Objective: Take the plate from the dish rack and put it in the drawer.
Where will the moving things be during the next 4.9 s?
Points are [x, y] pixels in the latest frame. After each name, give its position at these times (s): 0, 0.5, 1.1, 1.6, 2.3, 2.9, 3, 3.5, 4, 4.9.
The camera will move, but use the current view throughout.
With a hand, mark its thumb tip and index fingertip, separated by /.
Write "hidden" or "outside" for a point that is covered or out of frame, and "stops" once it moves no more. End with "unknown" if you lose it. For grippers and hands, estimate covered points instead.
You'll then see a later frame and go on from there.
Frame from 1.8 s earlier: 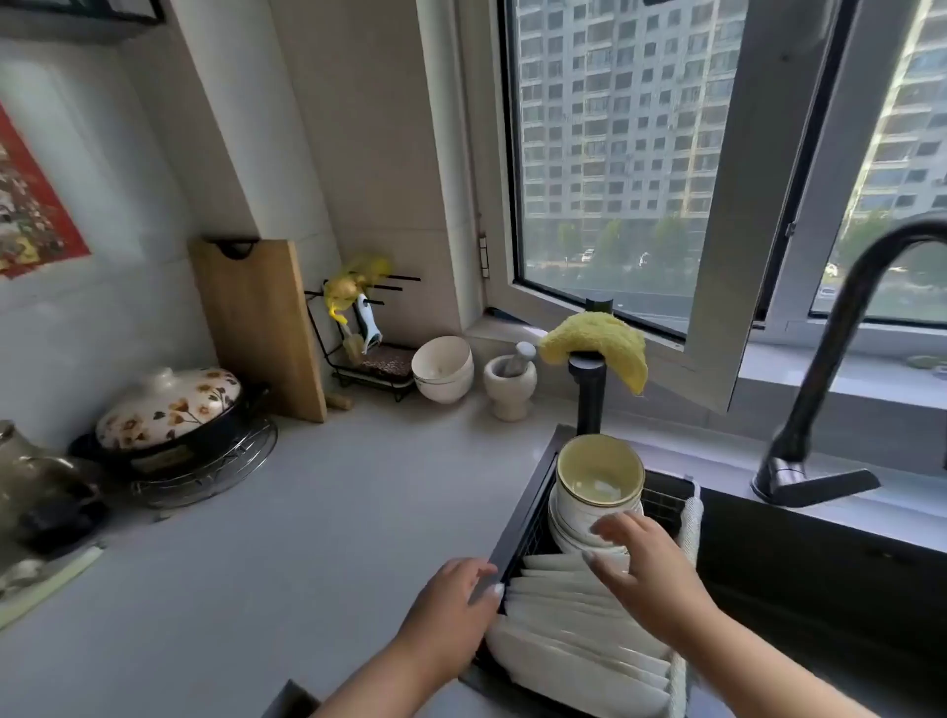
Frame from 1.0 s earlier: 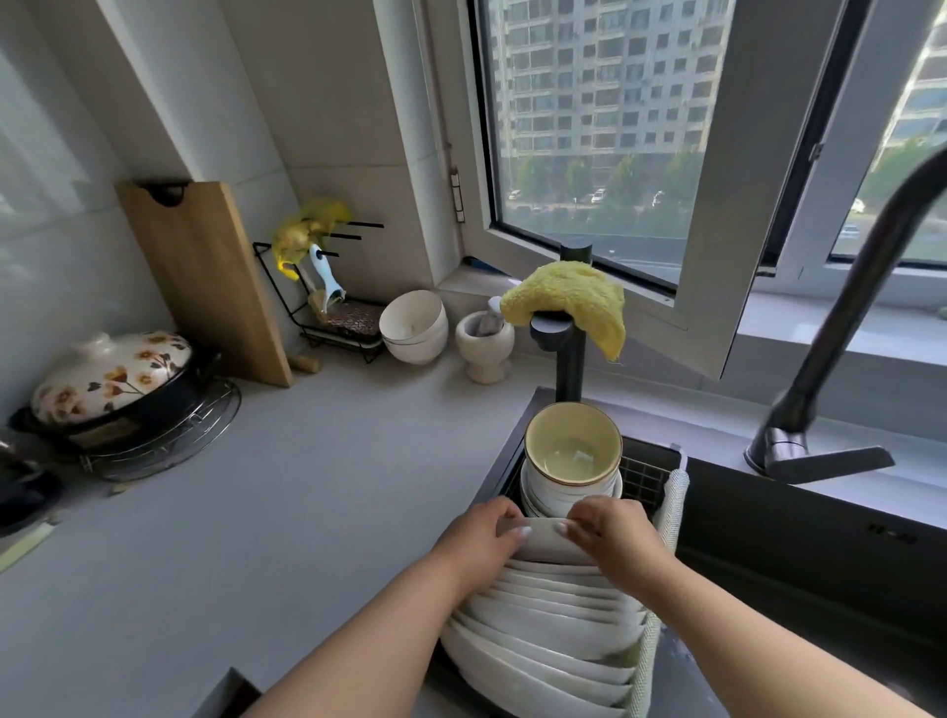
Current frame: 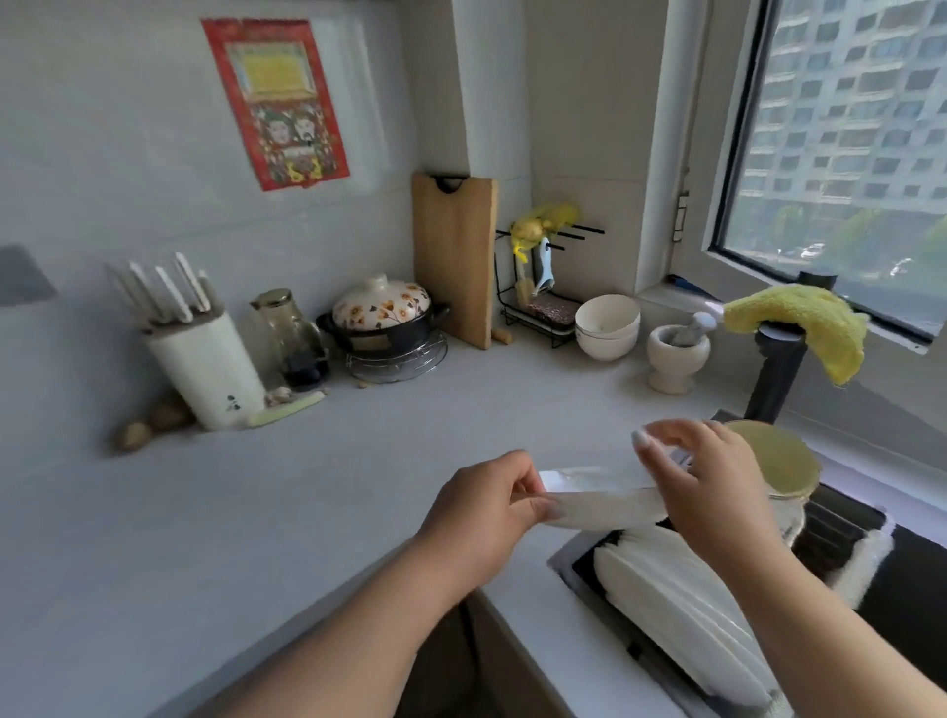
white plate: [604, 496] outside outside outside outside outside outside outside outside outside
left hand: [558, 496]/[535, 498] outside unknown
right hand: [633, 432]/[639, 430] [196, 692]/[197, 691] outside outside outside outside outside outside outside outside

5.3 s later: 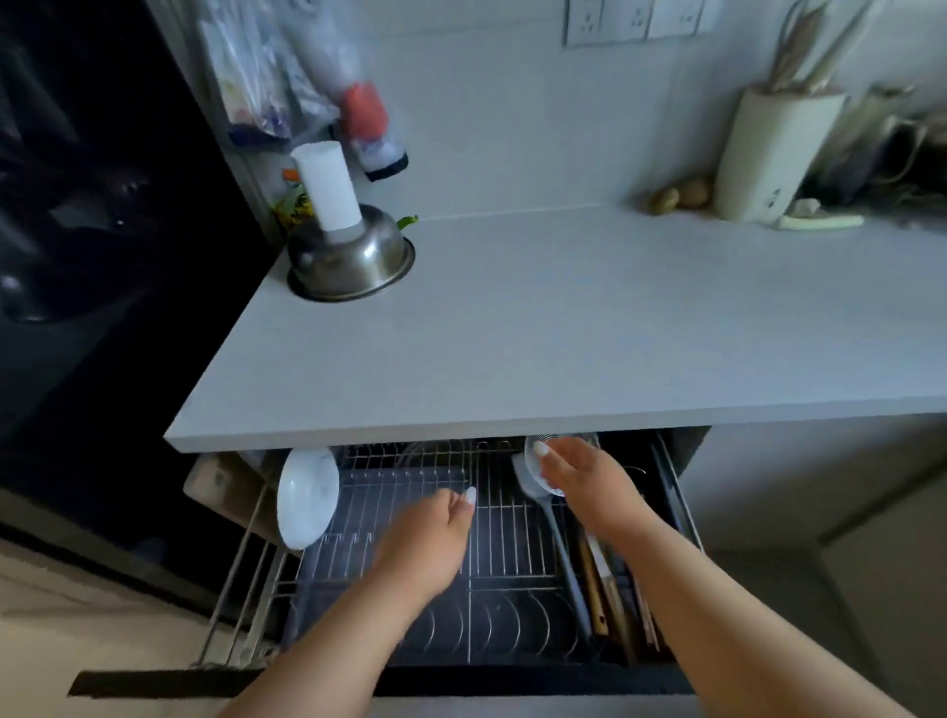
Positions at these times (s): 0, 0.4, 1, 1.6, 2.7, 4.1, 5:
white plate: hidden hidden outside outside outside outside [436, 542]
left hand: [475, 485]/[463, 525] [889, 479]/[866, 497] outside outside outside [919, 380]/[931, 385] [266, 608]/[232, 610]
right hand: [533, 442]/[532, 461] outside outside outside outside outside [470, 498]/[472, 497]

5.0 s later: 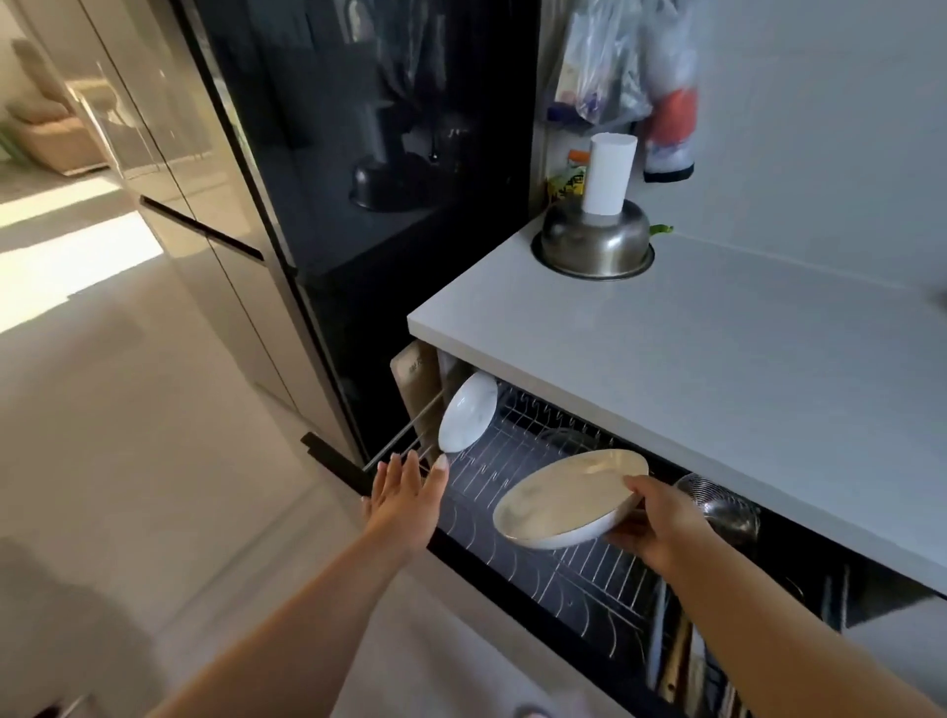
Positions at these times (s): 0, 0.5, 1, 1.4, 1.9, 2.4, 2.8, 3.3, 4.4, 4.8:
white plate: [570, 499] [506, 454] [487, 429] [483, 428] [478, 425] stops
left hand: [440, 457]/[412, 448] [434, 433]/[406, 409] [429, 437]/[407, 407] [431, 443]/[407, 411] [432, 444]/[407, 414] [433, 448]/[408, 417] [431, 450]/[424, 438] [619, 459]/[619, 439] unknown
right hand: [618, 482]/[619, 484] [521, 431]/[534, 431] [490, 408]/[507, 406] [491, 394]/[498, 400] unknown

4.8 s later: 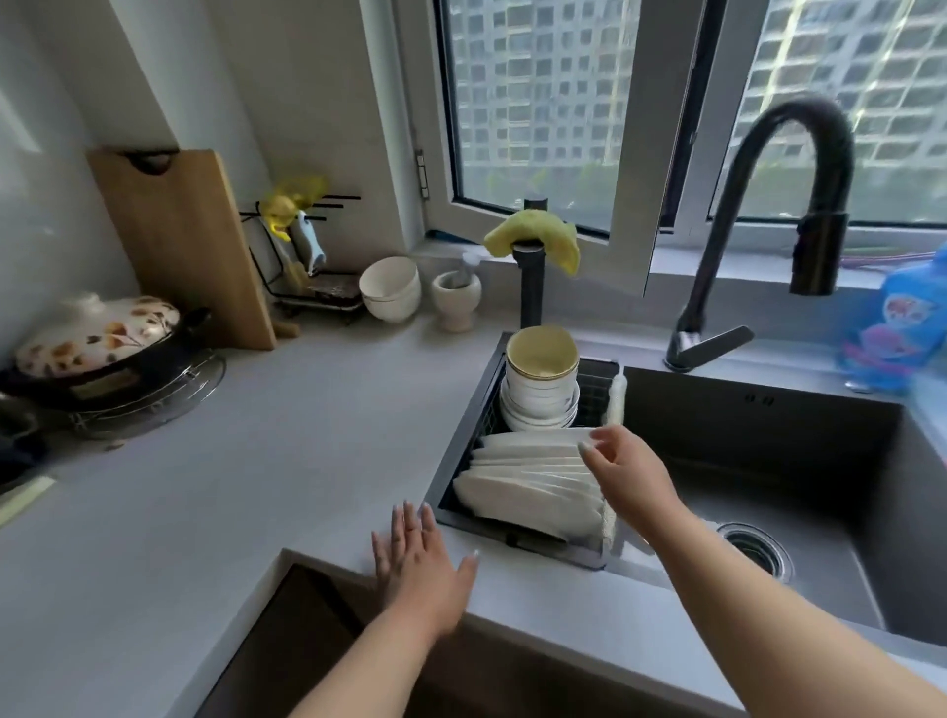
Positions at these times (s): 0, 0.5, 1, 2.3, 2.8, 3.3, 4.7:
white plate: [539, 438] [519, 439] [516, 405] hidden hidden hidden hidden
left hand: [472, 543]/[419, 498] [481, 514]/[428, 470] [463, 516]/[413, 477] unknown
right hand: [579, 440]/[587, 433] [531, 436]/[541, 441] [525, 387]/[536, 390] outside unknown

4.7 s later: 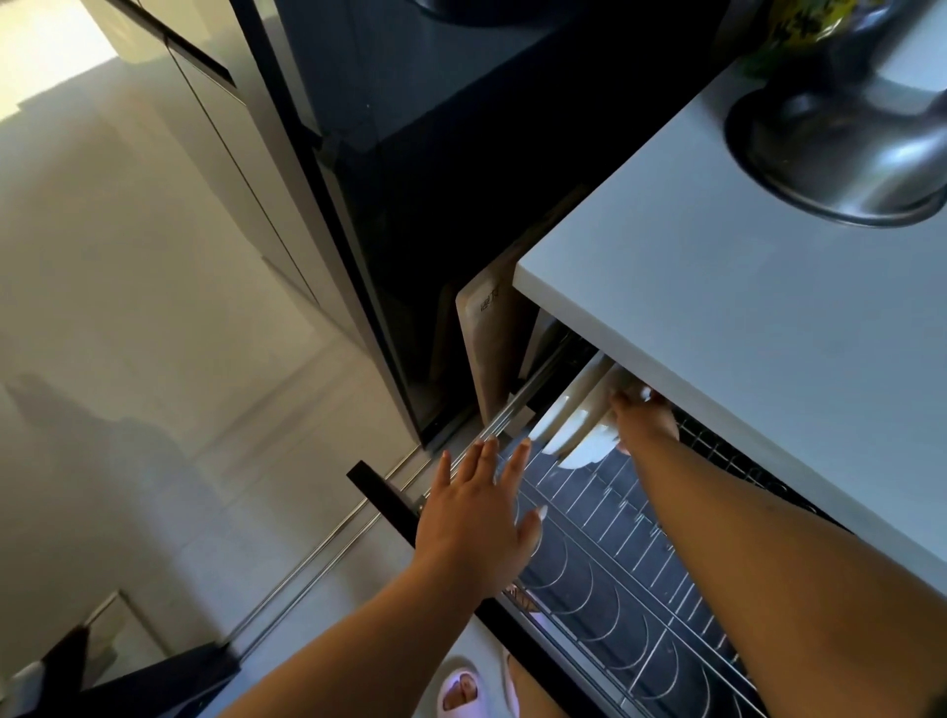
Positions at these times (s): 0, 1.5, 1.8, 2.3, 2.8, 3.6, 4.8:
left hand: [547, 500]/[525, 429] outside unknown
right hand: [619, 403]/[648, 383] outside unknown

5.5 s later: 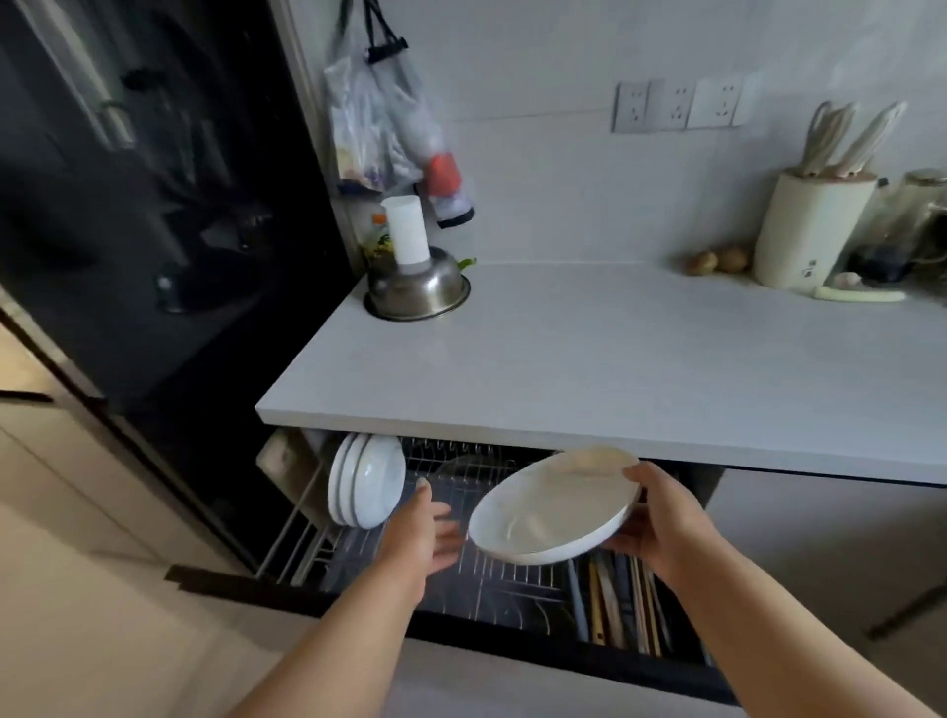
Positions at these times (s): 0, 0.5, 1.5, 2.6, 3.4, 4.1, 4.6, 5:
white plate: [556, 506] [424, 524] [389, 485] [386, 486] [392, 482] [392, 482] hidden hidden
left hand: [427, 481]/[455, 510] [287, 529]/[283, 526] [312, 523]/[290, 501] [309, 523]/[288, 501] [361, 508]/[358, 516] [701, 525]/[666, 548] outside outside
right hand: [623, 474]/[613, 476] [454, 498]/[462, 494] [388, 458]/[413, 454] [396, 469]/[404, 448] [448, 487]/[452, 488] [820, 542]/[814, 548] outside outside

